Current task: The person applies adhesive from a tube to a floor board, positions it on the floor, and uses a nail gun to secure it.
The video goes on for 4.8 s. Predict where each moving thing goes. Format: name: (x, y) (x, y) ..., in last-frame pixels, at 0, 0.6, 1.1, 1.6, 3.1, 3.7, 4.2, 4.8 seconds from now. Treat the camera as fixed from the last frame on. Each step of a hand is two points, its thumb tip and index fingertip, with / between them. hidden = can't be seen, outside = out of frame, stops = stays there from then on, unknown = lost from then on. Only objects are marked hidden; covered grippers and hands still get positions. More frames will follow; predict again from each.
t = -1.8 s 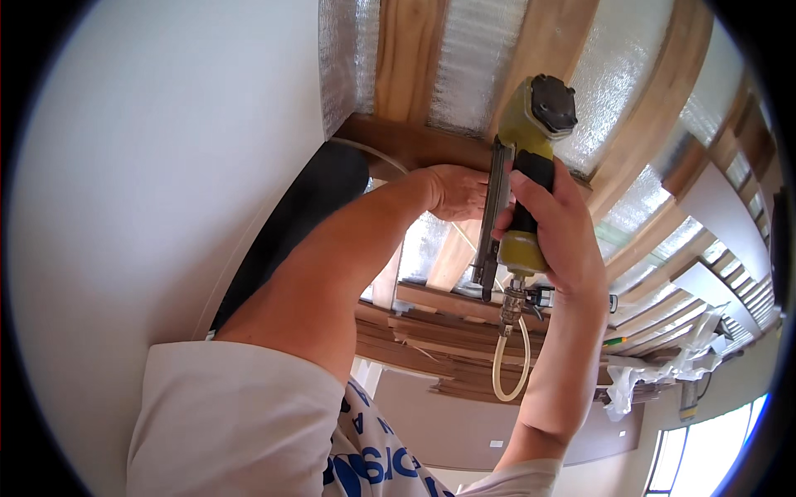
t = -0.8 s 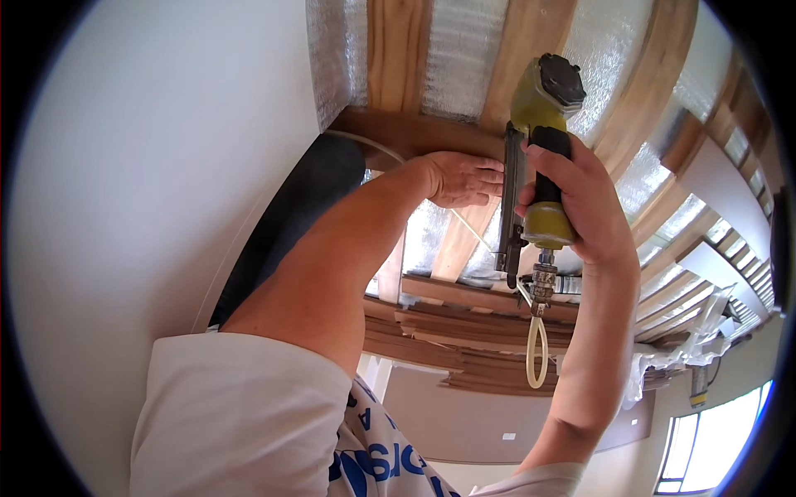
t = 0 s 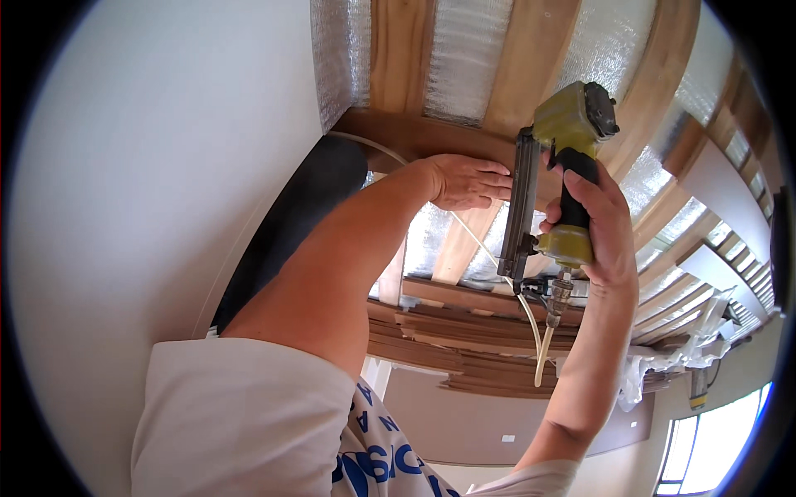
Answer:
yellow-green pneumatic nail gun: (563, 166) (624, 248) (593, 256) (594, 260) (597, 262) (592, 270) (580, 248) (571, 256)
cream air hose: (525, 308) (500, 313) (486, 318) (505, 299) (525, 309) (469, 349) (480, 359) (482, 370)
left hand: (480, 203)/(485, 197) (485, 204)/(506, 198) (469, 191)/(476, 191) (460, 191)/(474, 189) (472, 200)/(472, 197) (467, 198)/(486, 194) (453, 204)/(483, 193) (462, 194)/(475, 192)
right hand: (573, 168)/(559, 161) (618, 264)/(620, 250) (585, 258)/(591, 251) (587, 266)/(590, 257) (583, 275)/(589, 263) (586, 279)/(594, 258) (568, 257)/(576, 229) (560, 265)/(565, 245)

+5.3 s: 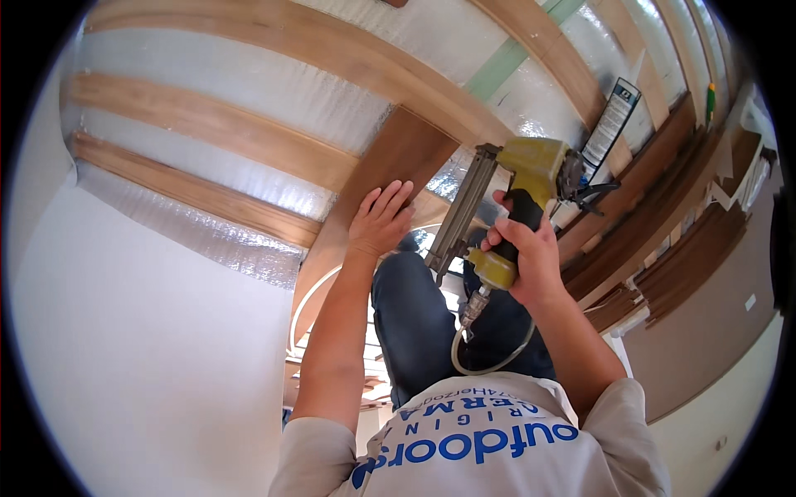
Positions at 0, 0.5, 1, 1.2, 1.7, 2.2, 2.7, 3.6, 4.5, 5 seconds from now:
yellow-green pneumatic nail gun: (515, 199) (372, 258) (276, 284) (277, 275) (280, 270) (279, 268) (280, 266) (513, 272) (532, 370) (491, 400)
cream air hose: (479, 372) (323, 300) (371, 410) (384, 404) (381, 404) (370, 407) (359, 403) (439, 304) (379, 321) (406, 301)
left hand: (408, 214)/(409, 209) (360, 253)/(344, 235) (354, 276)/(333, 264) (346, 291)/(327, 276) (344, 294)/(327, 278) (345, 289)/(328, 270) (346, 283)/(327, 263) (345, 278)/(326, 258) (367, 375)/(369, 372) (409, 356)/(405, 352)
right hand: (502, 217)/(503, 197) (410, 276)/(376, 271) (274, 307)/(280, 291) (277, 302)/(288, 281) (276, 293)/(290, 279) (275, 293)/(287, 283) (279, 285)/(289, 279) (530, 283)/(520, 278) (551, 381)/(544, 371) (497, 408)/(492, 399)

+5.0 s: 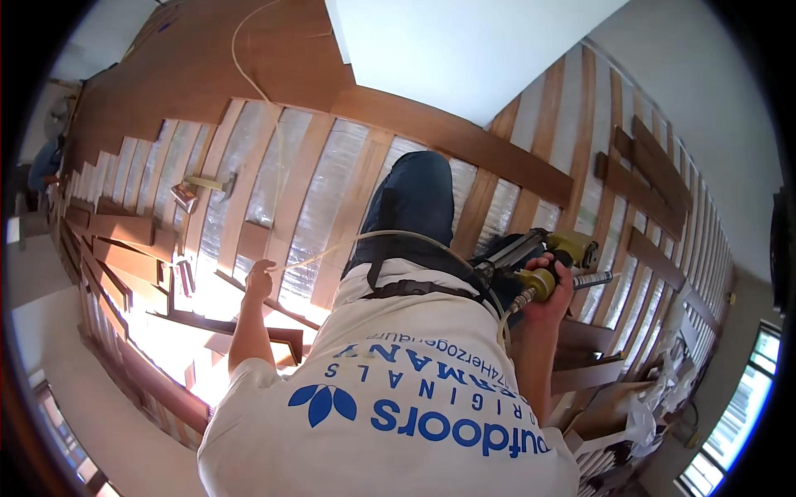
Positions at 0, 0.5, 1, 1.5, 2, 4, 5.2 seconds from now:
yellow-green pneumatic nail gun: (547, 258) (533, 263) (470, 246) (469, 249) (470, 245) (482, 167) (484, 166)
cream air hose: (367, 235) (441, 186) (395, 302) (449, 288) (459, 185) (522, 124) (526, 129)
left hand: (263, 272)/(269, 263) (241, 185)/(252, 185) (492, 128)/(494, 137) (512, 169)/(528, 171) (510, 166)/(528, 167) (530, 196)/(538, 210) (527, 194)/(533, 208)
right hand: (556, 261)/(550, 256) (540, 260)/(535, 260) (468, 239)/(467, 240) (461, 244)/(463, 246) (468, 240)/(466, 245) (491, 156)/(482, 165) (492, 159)/(484, 163)

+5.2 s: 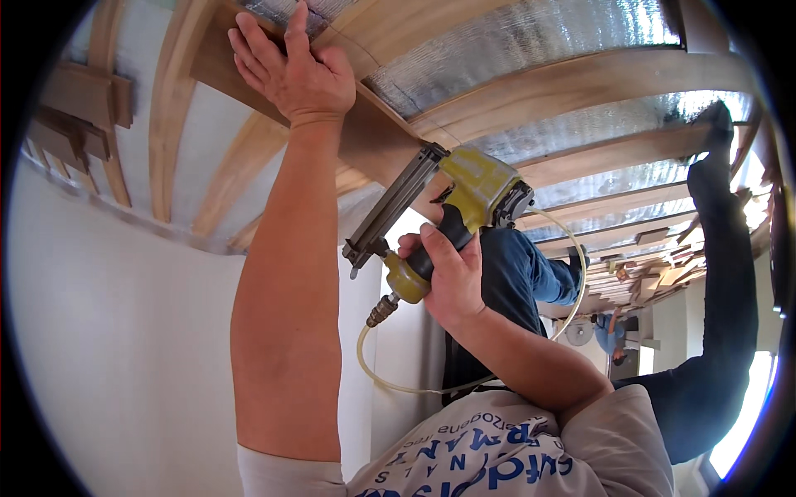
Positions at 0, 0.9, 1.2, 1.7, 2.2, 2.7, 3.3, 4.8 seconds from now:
yellow-green pneumatic nail gun: (445, 214) (520, 247) (508, 249) (497, 246) (495, 250) (499, 251) (506, 254) (642, 196)
cream air hose: (410, 390) (587, 299) (595, 281) (594, 277) (592, 277) (592, 276) (595, 282) (598, 302)
left hand: (319, 46)/(314, 5) (307, 47)/(294, 6) (307, 46)/(292, 9) (308, 46)/(296, 8) (304, 46)/(294, 8) (305, 47)/(295, 7) (306, 44)/(294, 5) (428, 134)/(419, 108)
right hand: (428, 230)/(439, 212) (518, 260)/(517, 261) (499, 262)/(503, 246) (490, 262)/(493, 239) (488, 258)/(492, 239) (490, 263)/(492, 247) (497, 263)/(501, 253) (633, 201)/(639, 204)

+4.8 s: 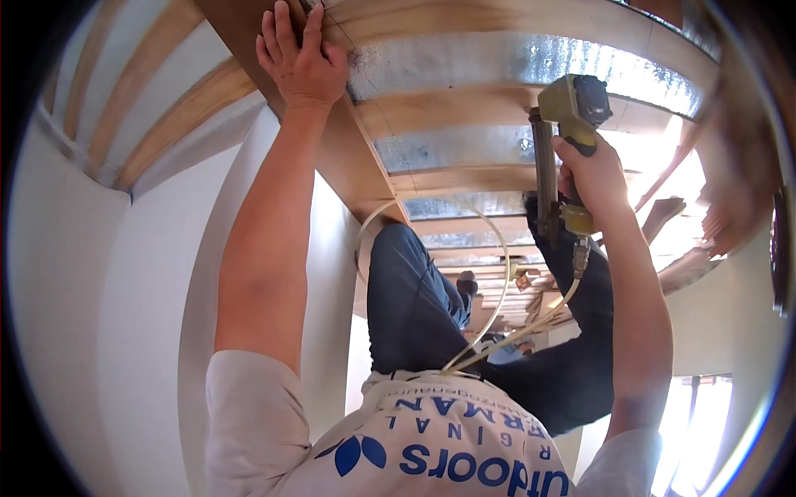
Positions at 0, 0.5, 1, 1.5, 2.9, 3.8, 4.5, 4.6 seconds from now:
yellow-green pneumatic nail gun: (567, 139) (463, 231) (408, 231) (406, 234) (409, 242) (408, 241) (520, 221) (521, 218)
cream air hose: (506, 267) (463, 344) (496, 250) (490, 247) (489, 252) (489, 251) (432, 204) (431, 209)
left hand: (328, 39)/(329, 4) (378, 87)/(380, 53) (384, 112)/(396, 82) (390, 111)/(396, 79) (388, 112)/(396, 78) stops
right hand: (556, 140)/(562, 152) (472, 231)/(466, 232) (405, 241)/(400, 219) (400, 240)/(401, 221) (402, 247)/(403, 228) (404, 245)/(403, 234) (509, 223)/(511, 226) (508, 220)/(510, 222)

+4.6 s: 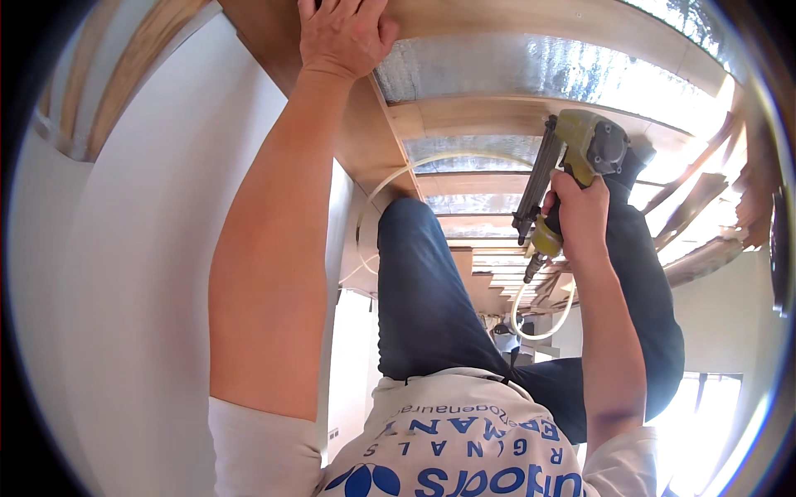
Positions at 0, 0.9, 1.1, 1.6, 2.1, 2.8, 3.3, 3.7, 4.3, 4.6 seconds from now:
yellow-green pneumatic nail gun: (572, 171) (445, 254) (429, 247) (426, 235) (444, 245) hidden hidden hidden hidden hidden
cream air hose: (448, 155) (495, 256) (478, 249) (455, 260) (459, 259) (616, 209) (445, 184) (460, 74) (442, 117) (442, 117)
left hand: (380, 18)/outside (421, 90)/(445, 85) (417, 154)/(420, 155) (417, 150)/(419, 151) (421, 150)/(422, 151) outside outside (353, 1)/outside (366, 222)/(335, 201) (577, 301)/(566, 298)
right hand: (555, 173)/(557, 177) (441, 262)/(439, 257) (424, 253)/(423, 239) (420, 243)/(422, 223) (435, 246)/(440, 237) unknown

